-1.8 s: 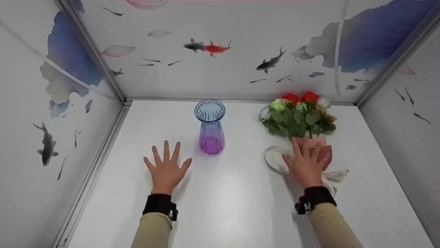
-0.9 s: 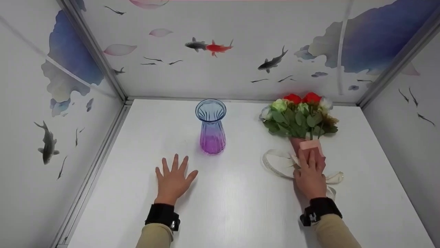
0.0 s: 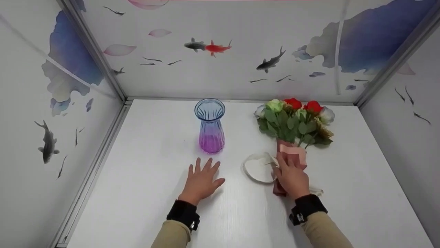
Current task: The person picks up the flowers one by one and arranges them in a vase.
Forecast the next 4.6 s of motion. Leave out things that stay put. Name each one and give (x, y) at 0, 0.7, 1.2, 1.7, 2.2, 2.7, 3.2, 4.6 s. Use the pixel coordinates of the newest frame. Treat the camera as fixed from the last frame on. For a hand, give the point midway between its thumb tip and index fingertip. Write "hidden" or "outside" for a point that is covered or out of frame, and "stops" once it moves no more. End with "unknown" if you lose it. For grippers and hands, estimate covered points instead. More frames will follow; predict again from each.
flower bouquet wrapped in pink paper: (292, 134) (285, 137) (283, 137) stops
cream ribbon: (273, 165) (259, 163) (255, 165) (254, 166) stops
left hand: (225, 172) (245, 179) (252, 182) (251, 184) (240, 181) (234, 180) (237, 164) (225, 163)
right hand: (279, 161) (268, 164) (263, 166) (262, 175) (268, 171) (276, 167) (280, 166) (297, 163)

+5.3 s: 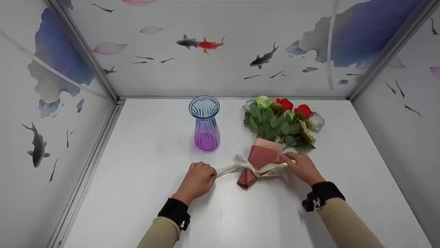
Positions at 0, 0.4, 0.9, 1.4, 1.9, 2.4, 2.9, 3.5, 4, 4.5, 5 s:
left hand: (219, 176) (219, 176) (217, 176) (217, 181) (222, 176) (238, 159) (249, 159) (244, 159) (243, 160) (238, 162) (235, 163)
right hand: (282, 158) (276, 173) (282, 176) (277, 194) (280, 182) (281, 178) (277, 179) (278, 179) (275, 176) (278, 176) (283, 176)

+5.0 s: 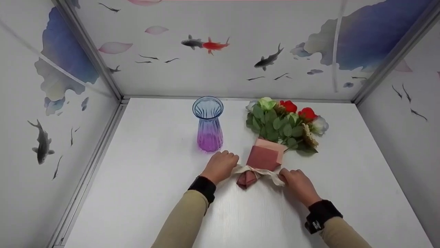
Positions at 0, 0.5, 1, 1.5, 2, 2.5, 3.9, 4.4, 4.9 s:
cream ribbon: (251, 169) (250, 168) (248, 168) (247, 167) (246, 167) (245, 167) (244, 167) (244, 167) (241, 167)
left hand: (237, 164) (231, 163) (220, 163) (215, 161) (207, 162) (200, 163) (177, 171) (171, 171) (166, 170)
right hand: (285, 179) (286, 176) (285, 175) (287, 174) (291, 174) (291, 174) (295, 176) (297, 176) (301, 176)

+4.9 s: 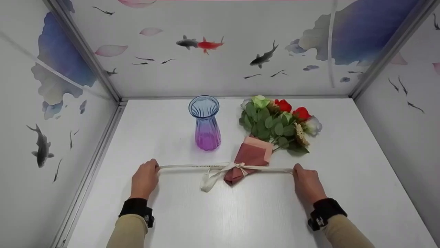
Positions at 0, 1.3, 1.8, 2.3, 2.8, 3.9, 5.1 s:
left hand: (163, 169) (157, 171) (160, 172) (182, 162) (217, 161) (216, 163) (217, 167)
right hand: (296, 173) (316, 171) (317, 170) (293, 166) (257, 175) (263, 174) (265, 176)

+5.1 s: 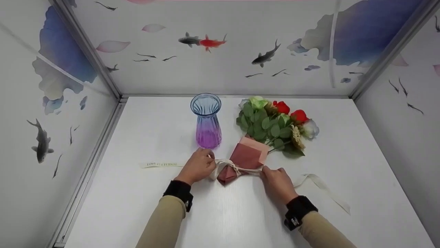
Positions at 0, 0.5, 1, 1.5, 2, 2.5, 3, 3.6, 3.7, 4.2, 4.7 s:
flower bouquet wrapped in pink paper: (267, 133) (267, 133) (267, 133) (264, 134) (263, 134) (260, 134) stops
cream ribbon: (233, 165) (233, 166) (232, 166) (226, 164) stops
left hand: (218, 165) (221, 159) (212, 163) (205, 162) (202, 162) (197, 161) (195, 160) (189, 161) (186, 160) (174, 161) (174, 162)
right hand: (265, 175) (265, 176) (267, 175) (275, 174) (282, 174) (291, 173) (301, 172) (310, 173) (311, 172) (317, 174) (319, 174)

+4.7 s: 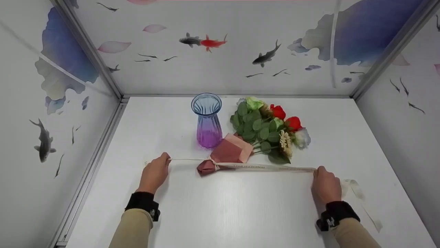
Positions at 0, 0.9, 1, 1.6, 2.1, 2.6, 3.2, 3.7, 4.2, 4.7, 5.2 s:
flower bouquet wrapped in pink paper: (258, 134) (258, 134) (258, 134) (264, 131) (264, 127) (259, 123) (252, 119) stops
cream ribbon: (224, 165) (231, 174) (231, 174) (238, 175) (238, 170) (238, 164) (239, 162) (240, 158) stops
left hand: (174, 162) (212, 163) (214, 164) (225, 162) (233, 165) (236, 164) (235, 160) (238, 156) stops
right hand: (318, 174) (284, 160) (277, 160) (254, 168) (247, 164) (243, 167) (242, 164) (246, 160) (247, 153) (247, 158) (248, 160)

